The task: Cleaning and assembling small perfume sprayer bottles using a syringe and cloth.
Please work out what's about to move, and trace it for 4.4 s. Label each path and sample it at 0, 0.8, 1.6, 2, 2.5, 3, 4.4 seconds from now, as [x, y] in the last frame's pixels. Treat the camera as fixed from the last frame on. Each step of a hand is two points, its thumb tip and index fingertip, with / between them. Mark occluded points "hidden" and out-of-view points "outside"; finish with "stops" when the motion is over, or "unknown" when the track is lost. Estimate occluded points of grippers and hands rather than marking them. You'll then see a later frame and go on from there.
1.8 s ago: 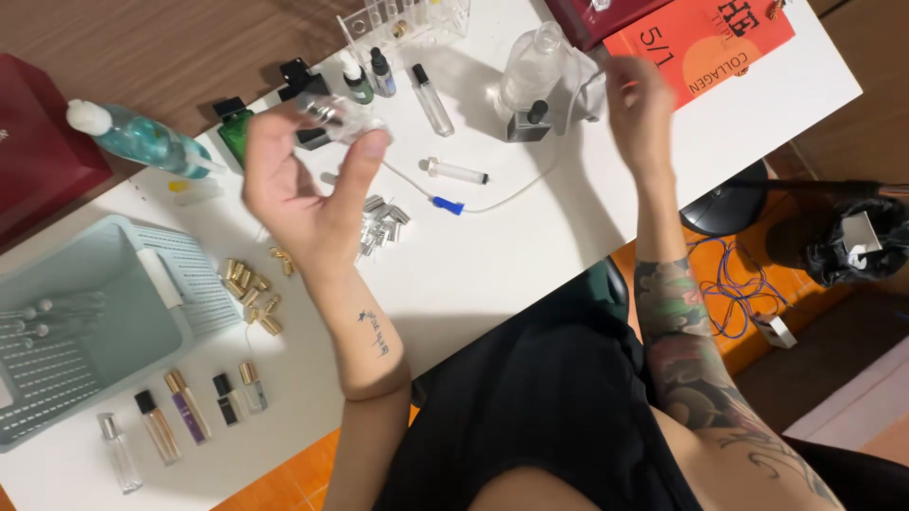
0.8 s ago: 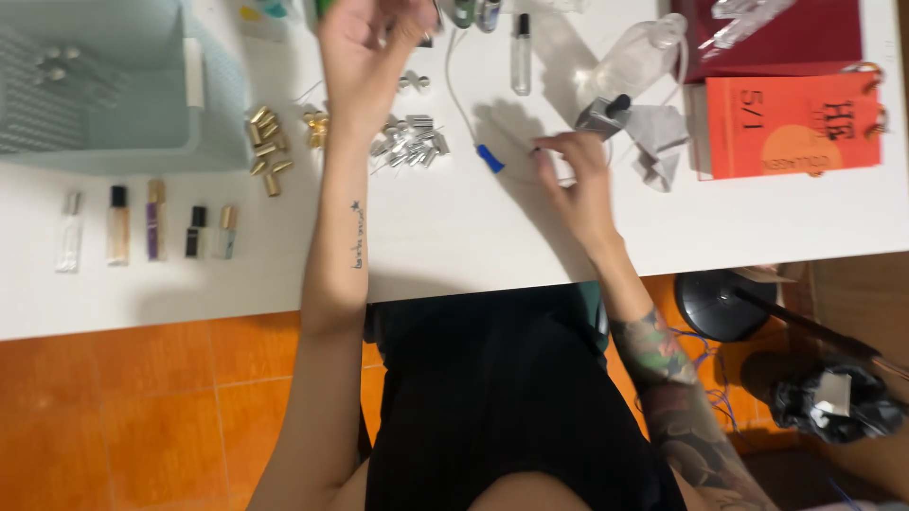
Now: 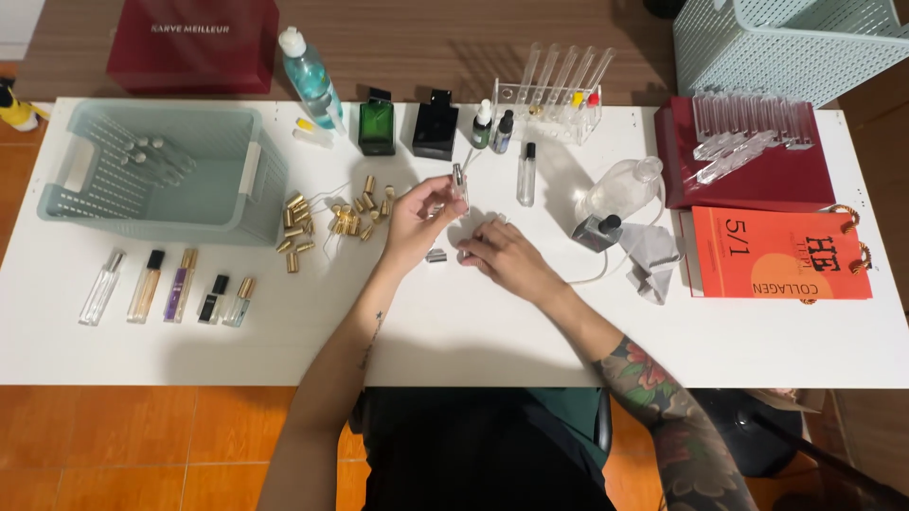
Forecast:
clear glass sprayer bottle: [460, 192] [517, 234] [504, 226] [510, 227] [493, 205] [502, 213] [512, 235]
small silver cap: hidden [531, 212] [505, 210] [512, 213] [490, 189] [500, 196] [511, 224]
light grey cleaning cloth: [649, 258] [649, 258] [649, 258] [649, 258] [649, 258] [664, 253] [517, 250]
left hand: [463, 207]/[460, 183] [518, 252]/[515, 230] [505, 243]/[494, 197] [509, 243]/[500, 192] [501, 230]/[483, 174] [515, 242]/[495, 181] [522, 268]/[514, 208]
right hand: [469, 265]/[460, 247] [541, 199]/[534, 199] [495, 262]/[506, 192] [494, 253]/[515, 197] [664, 254]/[669, 247] [687, 274]/[689, 274] [539, 238]/[530, 228]

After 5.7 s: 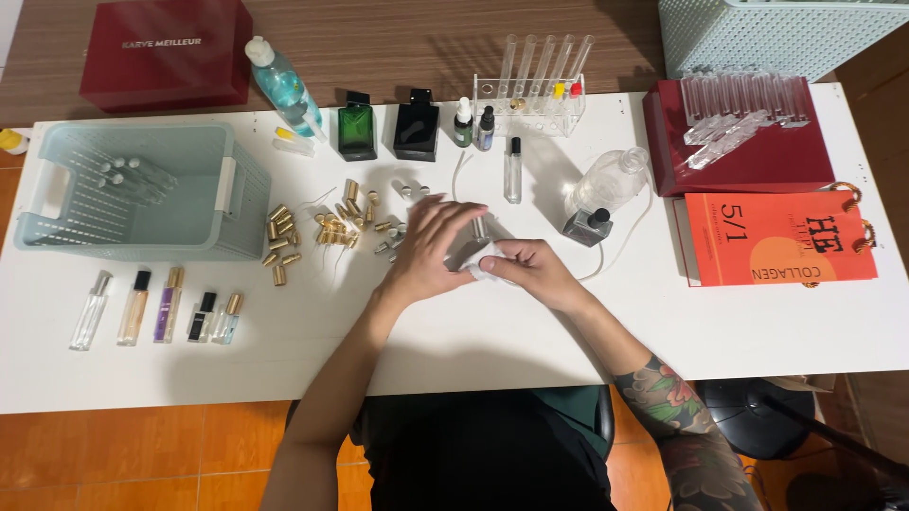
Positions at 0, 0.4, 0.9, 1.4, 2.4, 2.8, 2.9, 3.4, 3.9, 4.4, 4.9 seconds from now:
light grey cleaning cloth: [484, 260] [482, 259] [485, 235] [490, 247] [489, 247] [486, 251] [491, 258] [486, 245] stops
right hand: [489, 262]/[477, 262] [491, 262]/[480, 262] [514, 240]/[502, 212] [504, 250]/[490, 241] [488, 259]/[481, 255] [486, 263]/[478, 258] [488, 258]/[478, 253] [489, 257]/[480, 257] [488, 259]/[477, 263] stops

